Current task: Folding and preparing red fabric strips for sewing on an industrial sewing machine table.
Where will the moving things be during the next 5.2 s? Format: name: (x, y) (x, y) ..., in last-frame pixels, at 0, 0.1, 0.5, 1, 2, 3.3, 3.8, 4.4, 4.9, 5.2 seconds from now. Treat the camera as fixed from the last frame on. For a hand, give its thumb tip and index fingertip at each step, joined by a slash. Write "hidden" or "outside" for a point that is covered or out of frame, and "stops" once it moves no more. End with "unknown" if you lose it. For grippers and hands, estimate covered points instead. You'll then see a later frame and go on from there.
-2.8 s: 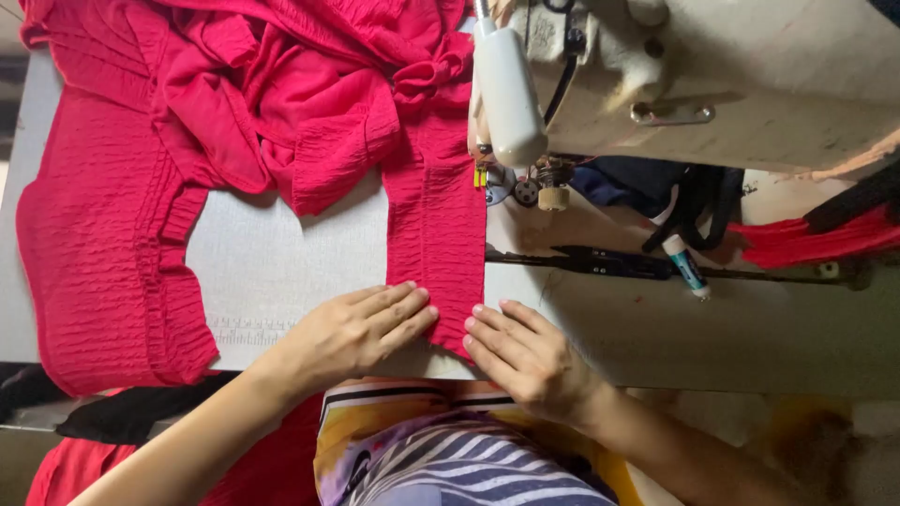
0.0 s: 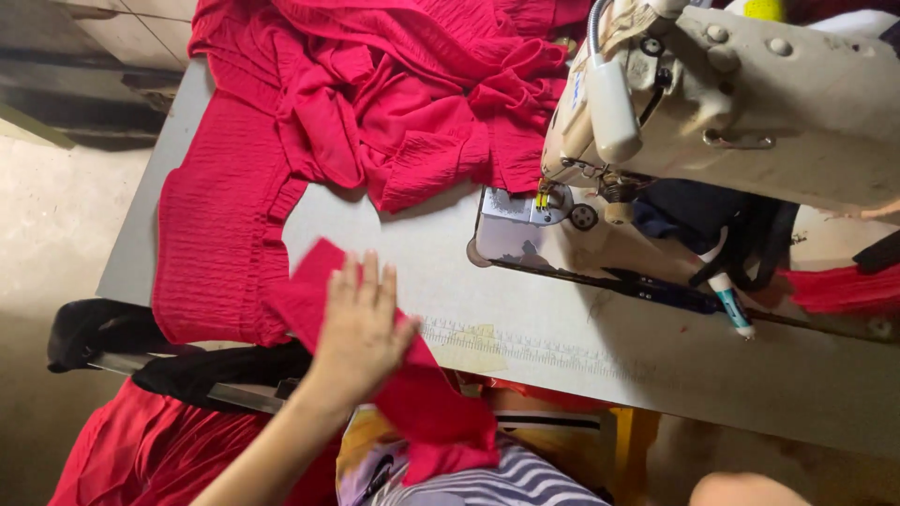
wide red shirred fabric strip: (394, 368) (408, 343) (471, 307) (474, 304) (499, 275) (451, 297) (452, 307) (460, 287) (459, 293) (477, 276)
narrow red shirred fabric strip: hidden hidden hidden hidden outside (502, 325) (497, 321) (502, 301) (502, 307) (513, 284)
left hand: (422, 319)/(407, 276) (459, 337)/(462, 289) (518, 250)/(522, 224) (519, 238)/(528, 216) (584, 339)/(600, 324) (517, 211)/(523, 209) (518, 213)/(514, 211) (526, 198)/(525, 168) (514, 188)/(511, 165) (488, 263)/(465, 270)

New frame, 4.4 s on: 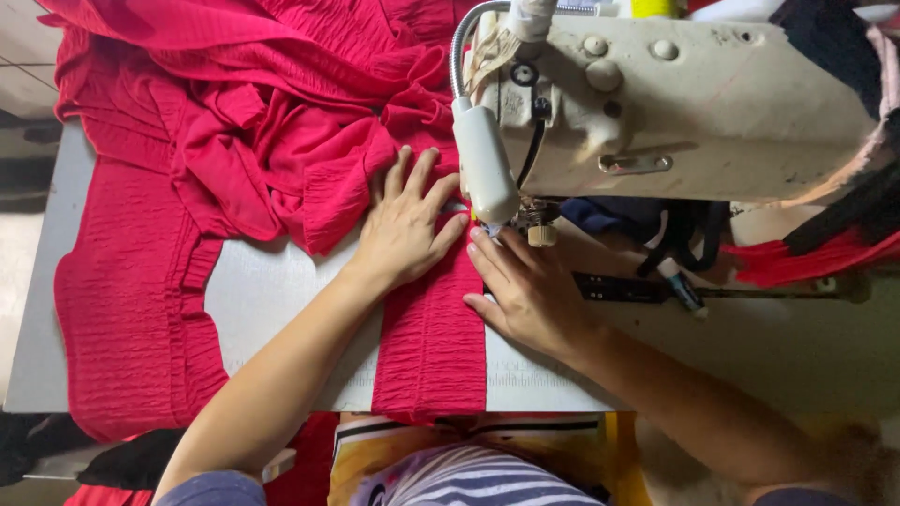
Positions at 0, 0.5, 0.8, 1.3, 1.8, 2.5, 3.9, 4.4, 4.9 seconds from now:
wide red shirred fabric strip: (408, 330) (406, 338) (424, 315) (427, 306) (398, 313) (408, 319) (405, 370) (389, 347) (381, 310)
narrow red shirred fabric strip: (454, 337) (454, 345) (457, 325) (455, 320) (445, 316) (444, 333) (437, 416) (386, 489) (338, 470)
left hand: (464, 218)/(459, 185) (449, 210)/(440, 188) (435, 296)/(412, 307) (459, 316)/(468, 275) (448, 187)/(463, 149) (415, 451)/(419, 453) (445, 479)/(451, 459) outside outside
right hand: (465, 296)/(468, 246) (471, 307)/(473, 269) (471, 382)/(480, 345) (464, 377)/(471, 338) (467, 282)/(473, 256) (457, 450)/(453, 444) outside (444, 452)/(439, 422) (432, 340)/(427, 336)

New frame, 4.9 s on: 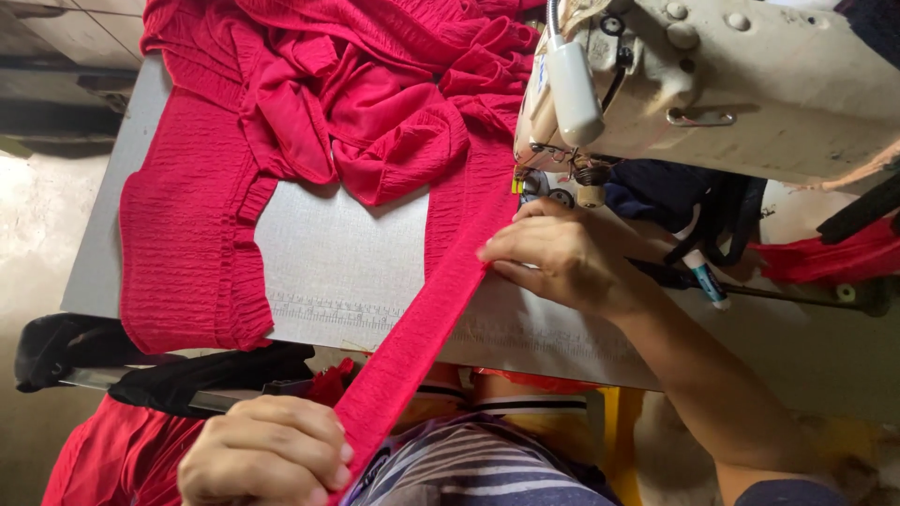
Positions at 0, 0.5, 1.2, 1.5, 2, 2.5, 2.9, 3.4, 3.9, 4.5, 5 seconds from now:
wide red shirred fabric strip: (450, 225) (463, 209) (476, 195) (475, 172) (471, 257) (480, 216) (481, 183) (488, 198) (484, 191) (494, 165) (504, 128)
narrow red shirred fabric strip: (422, 330) (500, 242) (499, 198) (499, 171) (495, 260) (508, 219) (505, 201) (515, 205) (513, 198) (506, 179) hidden
left hand: (290, 491)/(322, 490) (498, 242)/(490, 241) (495, 158)/(487, 153) (479, 110)/(470, 111) (489, 373)/(492, 360) (495, 288)/(491, 283) (501, 233)/(492, 225) (498, 269)/(511, 261) (491, 265)/(503, 253) (491, 170)/(518, 124) (485, 133)/(487, 118)
right hand: (486, 266)/(483, 261) (508, 317)/(494, 305) (532, 239)/(512, 217) (546, 222)/(518, 200) (494, 301)/(505, 307) (502, 308)/(506, 272) (501, 253)/(510, 222) (514, 281)/(511, 273) (514, 285)/(507, 279) (517, 237)/(506, 221) (526, 239)/(511, 206)

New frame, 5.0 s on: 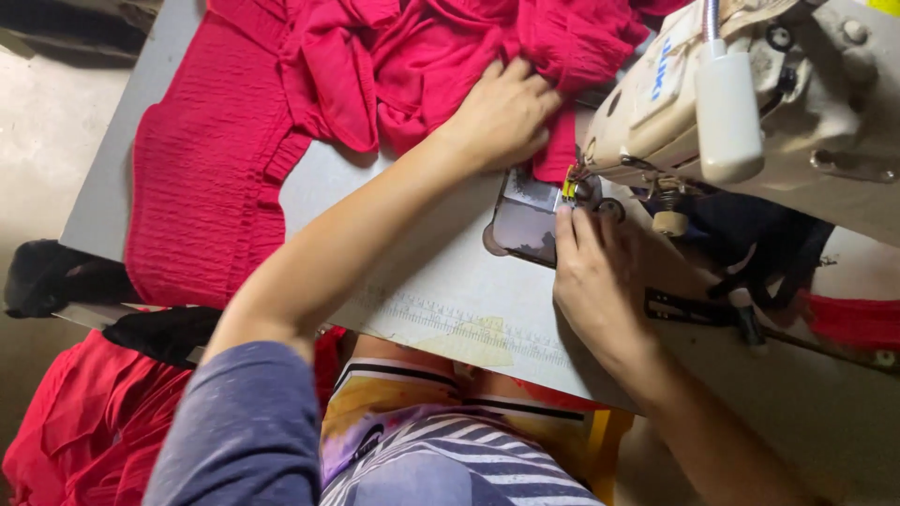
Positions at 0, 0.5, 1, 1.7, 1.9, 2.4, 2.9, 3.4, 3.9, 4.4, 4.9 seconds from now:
wide red shirred fabric strip: (562, 119) (543, 100) stops
wide red shirred fabric strip: hidden (194, 190) (403, 314) (533, 274) (527, 280) (516, 268) (517, 267) (516, 271) (514, 274) (528, 286) (563, 279)
left hand: (542, 122)/(547, 105) (215, 276)/(201, 273) (412, 280)/(397, 240) (554, 259)/(567, 222) (562, 219)/(560, 207) (559, 173)/(567, 154) (555, 173)/(567, 147) (557, 174)/(567, 147) (558, 168)/(568, 147) (559, 294)/(563, 270) (614, 369)/(614, 350)
right hand: (569, 248)/(559, 210) (412, 355)/(395, 343) (446, 424)/(461, 433) (540, 324)/(552, 315) (543, 286)/(542, 263) (549, 252)/(557, 221) (546, 249)/(559, 208) (545, 249)/(566, 207) (545, 245)/(569, 202) outside outside

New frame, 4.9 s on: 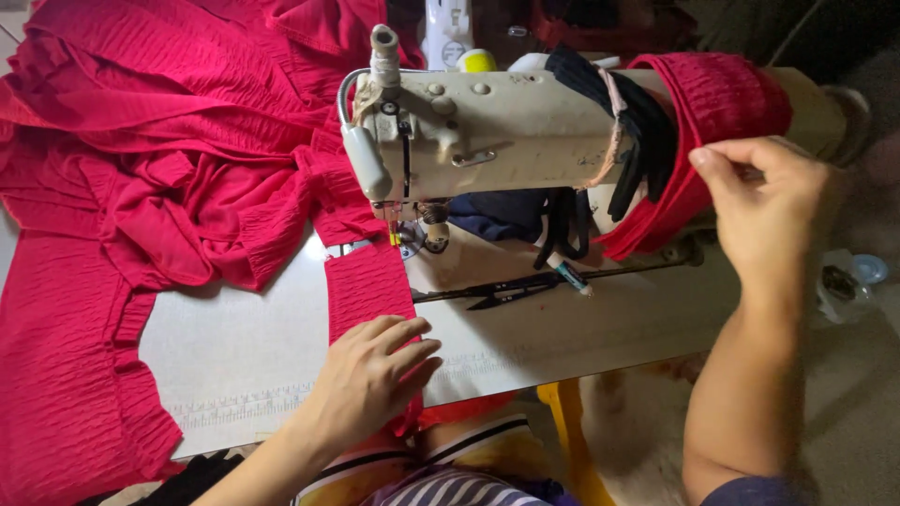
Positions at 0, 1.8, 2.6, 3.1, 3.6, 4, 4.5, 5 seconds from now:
wide red shirred fabric strip: (371, 312) (357, 321) (357, 321) (357, 321) (338, 354) (344, 345) (342, 346) (337, 351)
narrow red shirred fabric strip: (703, 141) (237, 327) (256, 459) (369, 379) (363, 366) (373, 347) (378, 334) (374, 333)
left hand: (440, 360)/(436, 346) (360, 330)/(352, 317) (243, 411)/(240, 402) (357, 289)/(358, 291) (371, 259)/(368, 260) (378, 256)/(376, 254) (370, 260)/(373, 259) (369, 260)/(365, 258)
right hand: (704, 150)/(706, 151) (359, 108)/(363, 119) unknown

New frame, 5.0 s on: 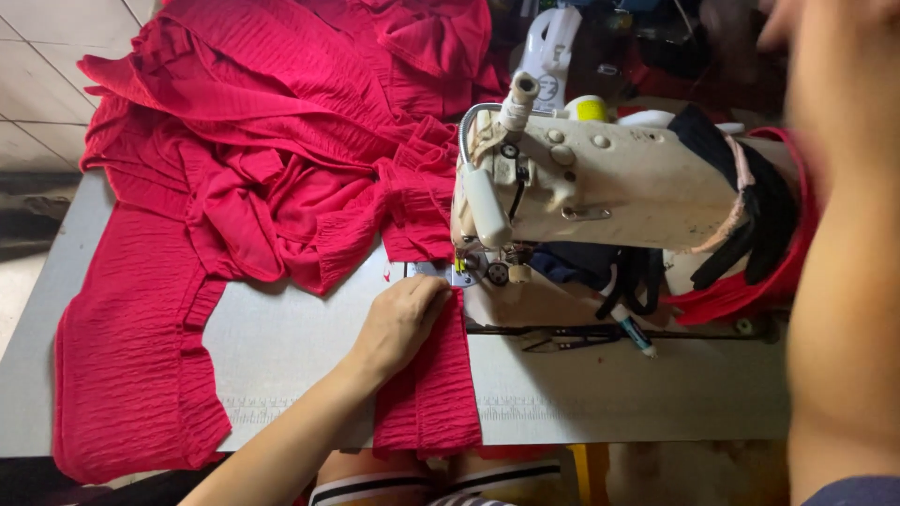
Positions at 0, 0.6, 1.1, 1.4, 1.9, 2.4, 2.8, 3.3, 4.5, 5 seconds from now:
wide red shirred fabric strip: (398, 382) (393, 393) (390, 394) (390, 396) (402, 368) (400, 365) (401, 363) (401, 367) (412, 341) (403, 352)
narrow red shirred fabric strip: (447, 377) (435, 387) (432, 416) (438, 416) (445, 368) (443, 364) (442, 363) (445, 366) (454, 341) (444, 357)
left hand: (447, 296)/(442, 292) (438, 300)/(435, 295) (445, 303)/(438, 305) (454, 298)/(443, 301) (454, 274)/(430, 251) (446, 270)/(431, 239) (449, 260)/(422, 248) (445, 253)/(421, 240) (463, 387)/(463, 382) (440, 302)/(454, 265)

